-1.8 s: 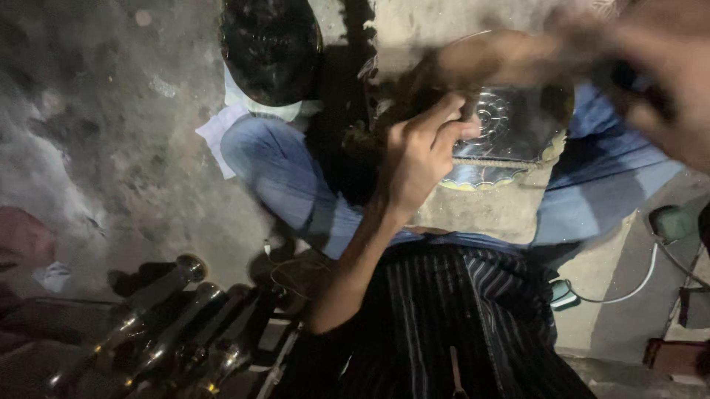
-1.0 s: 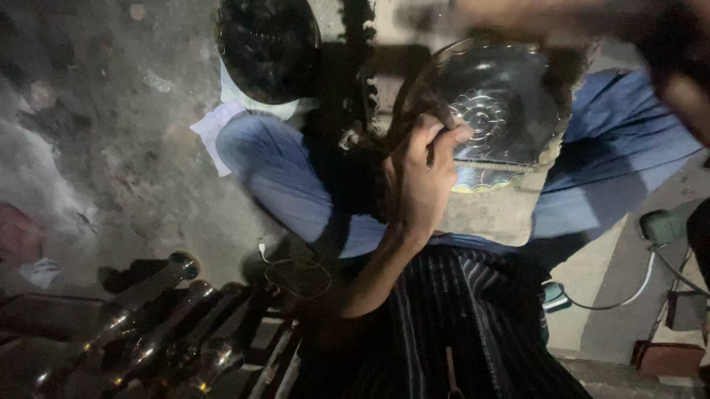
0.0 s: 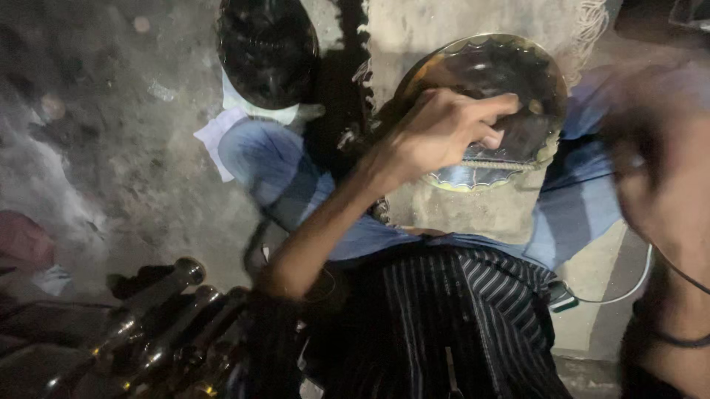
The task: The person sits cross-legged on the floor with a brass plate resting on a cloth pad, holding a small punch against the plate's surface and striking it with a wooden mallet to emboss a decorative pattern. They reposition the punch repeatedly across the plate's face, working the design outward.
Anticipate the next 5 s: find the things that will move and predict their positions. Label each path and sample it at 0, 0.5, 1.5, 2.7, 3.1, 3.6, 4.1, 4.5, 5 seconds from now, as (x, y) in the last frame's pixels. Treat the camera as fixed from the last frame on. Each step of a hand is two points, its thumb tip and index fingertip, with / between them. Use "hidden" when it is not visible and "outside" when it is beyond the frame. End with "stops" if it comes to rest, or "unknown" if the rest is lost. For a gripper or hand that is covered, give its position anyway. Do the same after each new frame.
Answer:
embossed round brass plate: (490, 93) (490, 93) (489, 118) (478, 105) stops
small metal punch: (521, 113) (532, 153) (429, 134) (506, 84) (500, 90) (467, 92) (440, 102) (430, 113) (445, 96)
wooden mallet stick: (632, 122) (621, 185) (614, 36) (665, 101) (580, 68) (546, 62) (588, 11) (479, 67) (548, 20)
left hand: (488, 132)/(512, 101) (495, 150)/(537, 135) (429, 155)/(436, 137) (486, 106)/(514, 67) (478, 107)/(504, 78) (459, 113)/(457, 73) (436, 115)/(445, 107) (430, 121)/(434, 117) (443, 108)/(453, 107)
right hand: (622, 154)/(635, 122) (580, 185)/(687, 170) (564, 85)/(604, 65) (608, 121)/(653, 63) (614, 135)/(602, 65) (614, 83)/(580, 30) (568, 65)/(541, 33) (566, 91)/(508, 29) (599, 86)/(592, 14)

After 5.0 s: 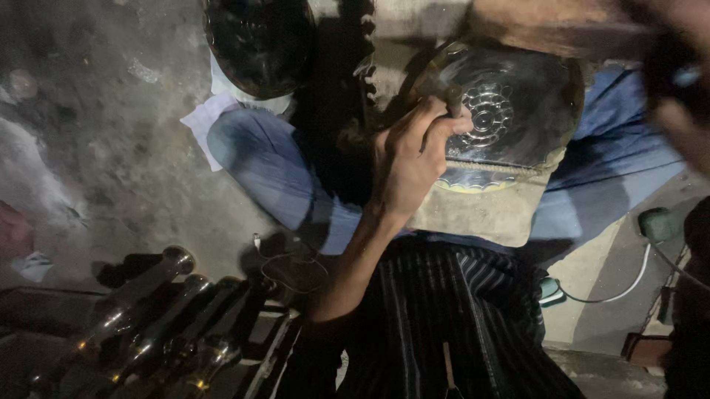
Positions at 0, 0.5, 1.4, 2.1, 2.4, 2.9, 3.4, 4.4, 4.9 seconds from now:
small metal punch: (454, 102) (464, 102) (536, 128) (530, 160) (508, 103) (501, 103) (488, 104) (447, 122) (447, 116)
wooden mallet stick: (571, 24) (540, 54) (660, 159) (654, 190) (652, 150) (629, 50) (555, 65) (547, 30) (540, 52)
left hand: (450, 115)/(461, 115) (458, 116)/(467, 108) (493, 134)/(532, 109) (505, 158)/(541, 147) (485, 129)/(506, 107) (465, 125)/(484, 114) (464, 127)/(480, 114) (448, 138)/(451, 132) (453, 132)/(456, 130)
right hand: (619, 100)/(622, 22) (600, 87)/(578, 27) (606, 178)/(639, 147) (574, 208)/(654, 175) (580, 188)/(654, 156) (647, 108)/(671, 52) (634, 107)/(628, 63) (634, 95)/(624, 66) (644, 92)/(625, 73)

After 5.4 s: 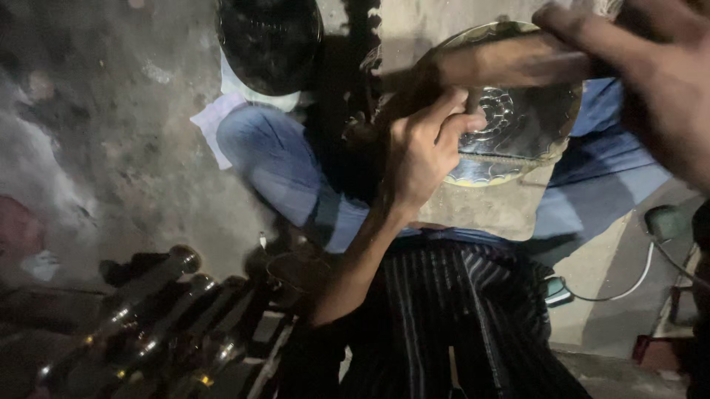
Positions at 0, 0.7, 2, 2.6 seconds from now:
small metal punch: (473, 101) (540, 115) (426, 116) (501, 53)
wooden mallet stick: (532, 61) (657, 140) (657, 48) (683, 87)
left hand: (465, 115)/(473, 99) (496, 130)/(526, 105) (433, 128)/(433, 126) (514, 83)/(511, 55)
right hand: (620, 88)/(592, 33) (628, 170)/(633, 118) (583, 94)/(629, 66) outside

